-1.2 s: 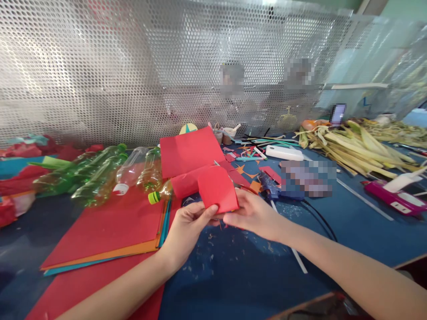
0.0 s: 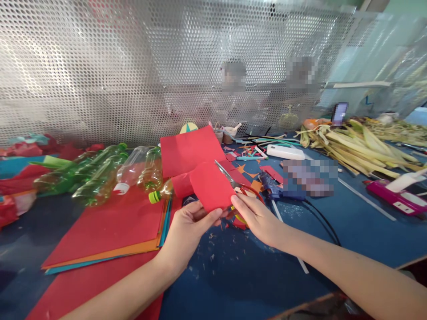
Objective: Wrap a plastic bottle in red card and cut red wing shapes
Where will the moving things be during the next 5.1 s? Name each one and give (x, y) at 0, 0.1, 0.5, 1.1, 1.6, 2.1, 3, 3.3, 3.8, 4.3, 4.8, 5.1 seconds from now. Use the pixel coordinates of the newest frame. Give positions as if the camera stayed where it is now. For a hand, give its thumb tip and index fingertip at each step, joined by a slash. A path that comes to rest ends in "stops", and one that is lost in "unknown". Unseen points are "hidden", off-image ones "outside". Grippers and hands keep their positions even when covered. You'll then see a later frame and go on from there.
yellow-handled scissors: (239, 193) (239, 193) (239, 193) (239, 193) (239, 193) (239, 193) (239, 193) (240, 199) (243, 201) (234, 230) stops
rounded red card piece: (212, 186) (213, 185) (221, 178) (213, 197) (211, 194) (212, 195) (211, 221) (205, 200) (176, 182) (180, 193) (184, 203) (184, 203)
left hand: (225, 210)/(223, 201) (224, 208)/(223, 200) (220, 202)/(217, 199) (202, 187)/(210, 190) (215, 202)/(212, 198) (199, 189)/(194, 194) (213, 215)/(222, 198) (203, 201)/(210, 179) (174, 185)/(180, 159) (175, 198)/(187, 166) (184, 207)/(198, 172) (184, 206)/(198, 172)
right hand: (230, 198)/(235, 215) (231, 197)/(234, 215) (234, 189)/(239, 208) (228, 196)/(233, 216) (226, 201)/(222, 201) (234, 198)/(229, 179) (240, 185)/(243, 189) (239, 203)/(245, 199) (246, 198)/(237, 215) (232, 237)/(236, 248) (232, 243)/(236, 250) (233, 245)/(237, 250)

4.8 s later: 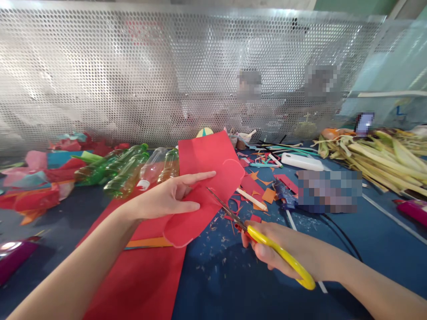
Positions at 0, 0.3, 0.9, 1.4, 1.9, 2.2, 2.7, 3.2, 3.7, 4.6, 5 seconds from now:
right hand: (251, 245)/(250, 255) (252, 247)/(251, 255) (252, 249)/(250, 255) (251, 248)/(251, 255) (250, 245)/(251, 254) (249, 246)/(252, 253) (251, 248)/(256, 251) (249, 248)/(255, 251) (250, 246)/(257, 250) stops

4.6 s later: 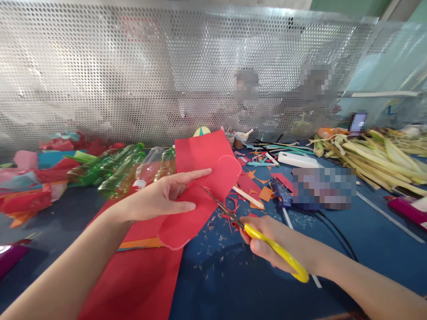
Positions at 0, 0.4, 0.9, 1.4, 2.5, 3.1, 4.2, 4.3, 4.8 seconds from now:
rounded red card piece: (199, 202) (200, 202) (199, 202) (200, 202) (203, 205) (203, 205) (201, 208) (201, 208) (204, 210)
left hand: (196, 205)/(211, 172) (196, 206)/(211, 172) (196, 206)/(210, 172) (196, 206)/(212, 172) (199, 211)/(216, 173) (200, 209)/(216, 173) (199, 213)/(217, 174) (198, 214)/(217, 175) (201, 217)/(220, 178)
right hand: (246, 244)/(255, 247) (250, 243)/(256, 247) (249, 245)/(255, 246) (247, 252)/(248, 247) (243, 249)/(250, 248) (250, 249)/(255, 247) (246, 250)/(260, 245) (248, 251)/(258, 246) (249, 256)/(251, 250)

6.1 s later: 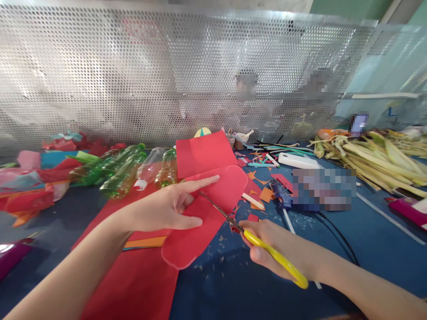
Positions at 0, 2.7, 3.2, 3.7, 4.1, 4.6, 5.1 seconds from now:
yellow-handled scissors: (250, 236) (259, 231) (257, 231) (256, 233) (258, 234) (261, 190) (246, 185)
rounded red card piece: (204, 216) hidden hidden (206, 219) (193, 218) (198, 238) (197, 245)
right hand: (249, 251)/(258, 251) (240, 246)/(258, 248) (238, 249)/(260, 249) (235, 252)/(259, 246) (237, 246)/(259, 240) (258, 186)/(268, 192) (246, 187)/(252, 186)

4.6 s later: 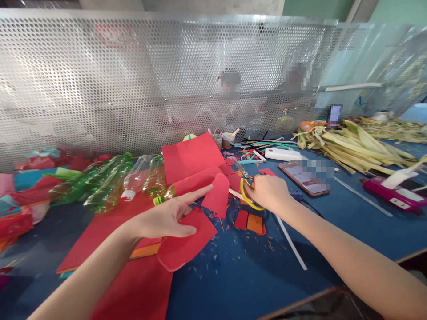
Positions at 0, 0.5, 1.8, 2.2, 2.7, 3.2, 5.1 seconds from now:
yellow-handled scissors: (248, 187) (234, 184) (240, 181) (240, 181) (240, 181) (238, 185) (234, 207)
rounded red card piece: (187, 241) (187, 248) (186, 227) stops
red card wing piece: (217, 196) (217, 196) (225, 178) (215, 192) (213, 198) (209, 195) (196, 185)
left hand: (196, 230)/(212, 187) (193, 240)/(221, 207) (192, 220)/(209, 203) (187, 176)/(212, 194) (214, 201)/(208, 210) (211, 197)/(207, 205) (193, 183)/(193, 195)
right hand: (245, 183)/(255, 187) (235, 185)/(241, 184) (235, 184)/(239, 181) (223, 202)/(230, 195) (224, 200)/(228, 200) (236, 190)/(239, 191) (229, 216)/(233, 230)

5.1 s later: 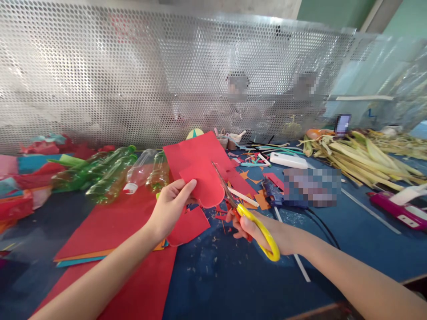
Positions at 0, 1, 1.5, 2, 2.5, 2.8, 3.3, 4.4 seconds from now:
red card wing piece: (204, 184) (204, 184) (206, 185) (205, 185) (205, 186) (204, 186) (203, 188) (213, 198)
left hand: (200, 181)/(199, 193) (201, 182)/(199, 193) (203, 183)/(199, 197) (202, 182)/(201, 194) (201, 183)/(201, 193) (203, 183)/(204, 187) (204, 184)/(206, 184) (214, 195)/(217, 200)
right hand: (236, 219)/(236, 233) (238, 215)/(243, 225) (237, 214)/(239, 225) (236, 213)/(243, 224) unknown

